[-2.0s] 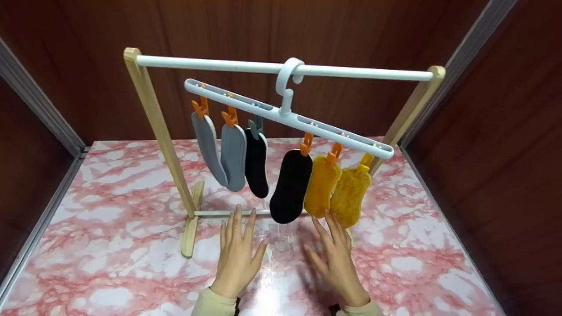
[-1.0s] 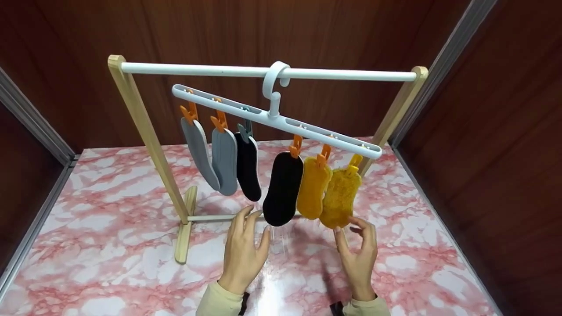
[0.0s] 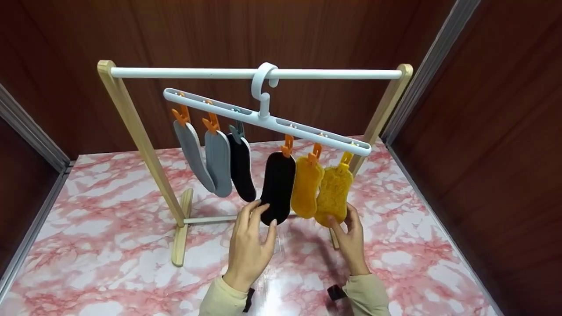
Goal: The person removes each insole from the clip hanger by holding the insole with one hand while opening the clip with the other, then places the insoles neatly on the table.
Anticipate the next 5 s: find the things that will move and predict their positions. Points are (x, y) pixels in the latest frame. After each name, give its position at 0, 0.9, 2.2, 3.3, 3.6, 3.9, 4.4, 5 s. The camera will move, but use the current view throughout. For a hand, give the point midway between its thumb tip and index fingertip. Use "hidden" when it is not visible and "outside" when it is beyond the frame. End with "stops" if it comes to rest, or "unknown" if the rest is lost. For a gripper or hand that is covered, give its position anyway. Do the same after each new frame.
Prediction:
yellow fleece insole: (334, 195) (337, 198) (345, 210) (342, 213) (343, 213) (344, 214) (344, 218) (342, 225)
left hand: (277, 211) (321, 183) (356, 158) (356, 155) (357, 154) (358, 153) (357, 153) (352, 151)
right hand: (338, 206) (340, 211) (348, 220) (347, 223) (348, 224) (347, 226) (348, 230) (348, 237)

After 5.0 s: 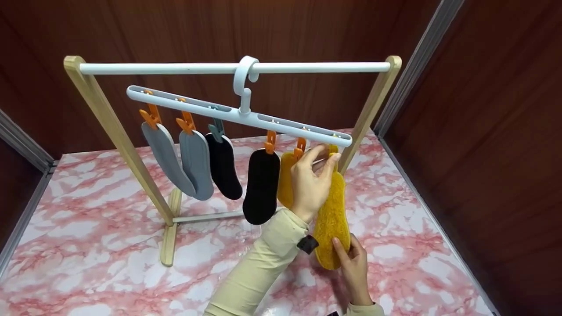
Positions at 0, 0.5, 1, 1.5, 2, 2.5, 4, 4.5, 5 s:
yellow fleece insole: (332, 221) (329, 227) (321, 240) (315, 250) (313, 252) (313, 253) (309, 260) stops
yellow fleece insole: (285, 180) (285, 180) (285, 180) (285, 180) (285, 180) (285, 180) (285, 180) (285, 180) (294, 152)
left hand: (340, 148) (339, 144) (339, 142) (339, 142) (332, 144) (325, 144) (303, 145) (298, 147) (301, 138)
right hand: (338, 233) (334, 236) (327, 242) (322, 250) (323, 251) (327, 250) (305, 157) (296, 158) (299, 171)

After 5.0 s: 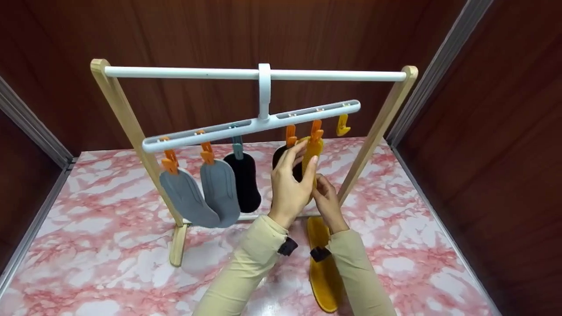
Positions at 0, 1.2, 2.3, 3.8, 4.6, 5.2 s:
yellow fleece insole: (310, 160) (323, 200) (322, 207) (333, 230) (335, 253) (327, 264)
left hand: (317, 146) (329, 135) (330, 135) (333, 133) (331, 142) (330, 150)
right hand: (310, 178) (318, 191) (321, 204) (338, 230) (339, 246) (332, 255)

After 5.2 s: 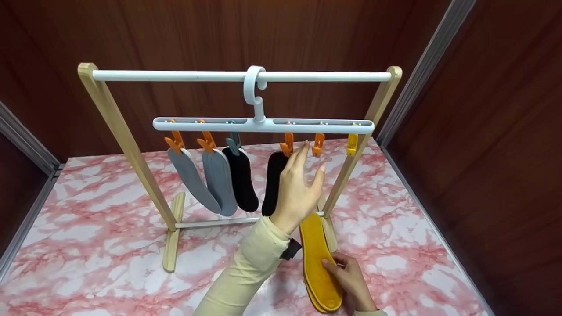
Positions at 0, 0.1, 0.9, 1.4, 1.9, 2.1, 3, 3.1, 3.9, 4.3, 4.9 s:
black insole: (272, 182) (272, 182) (272, 182) (272, 182) (281, 202) (280, 201) (277, 207) (278, 208) (278, 213) (281, 213) (282, 220)
left hand: (320, 150) (319, 152) (293, 158) (281, 154) (278, 155) (278, 154) (289, 142) (290, 142) stops
right hand: (326, 255) (326, 256) (331, 256) (327, 237) (291, 208) (284, 206) (288, 215) (288, 215) (290, 217) (292, 220) (295, 227)

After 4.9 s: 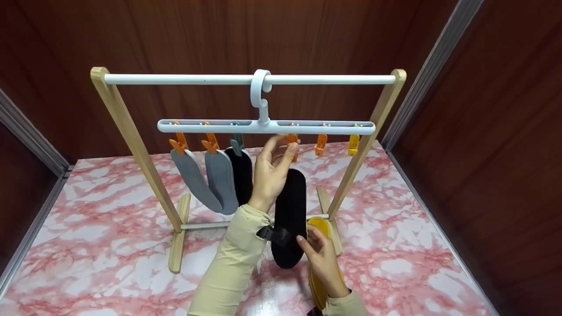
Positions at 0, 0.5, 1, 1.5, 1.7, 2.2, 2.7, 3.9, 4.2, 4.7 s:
black insole: (290, 218) (290, 229) (290, 240) (289, 249) (287, 253) (288, 262) (287, 268) (287, 270) (285, 270) (283, 270)
left hand: (299, 139) (299, 140) (299, 139) (299, 139) (299, 139) (299, 140) (301, 141) (286, 156) (283, 158) (278, 157)
right hand: (301, 228) (303, 239) (303, 246) (302, 251) (302, 251) (303, 258) (300, 264) (301, 266) (298, 267) (295, 270)

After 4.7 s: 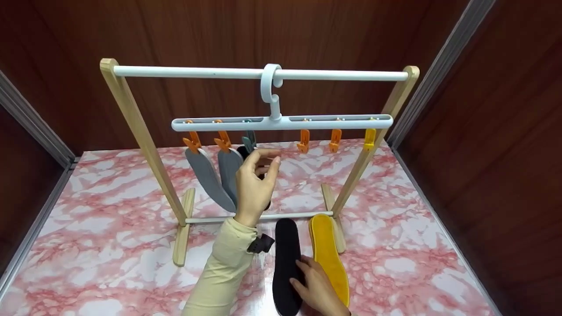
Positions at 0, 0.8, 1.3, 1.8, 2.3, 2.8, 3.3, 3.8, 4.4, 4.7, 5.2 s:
black insole: (259, 177) (259, 177) (259, 177) (259, 177) (254, 178) (262, 181) (268, 188) (268, 194) stops
left hand: (284, 153) (263, 151) (253, 149) (246, 150) (246, 149) (246, 143) (254, 137) stops
right hand: (298, 266) (293, 233) (281, 207) (267, 194) (266, 195) (280, 195) (286, 202) (285, 208) (284, 210) stops

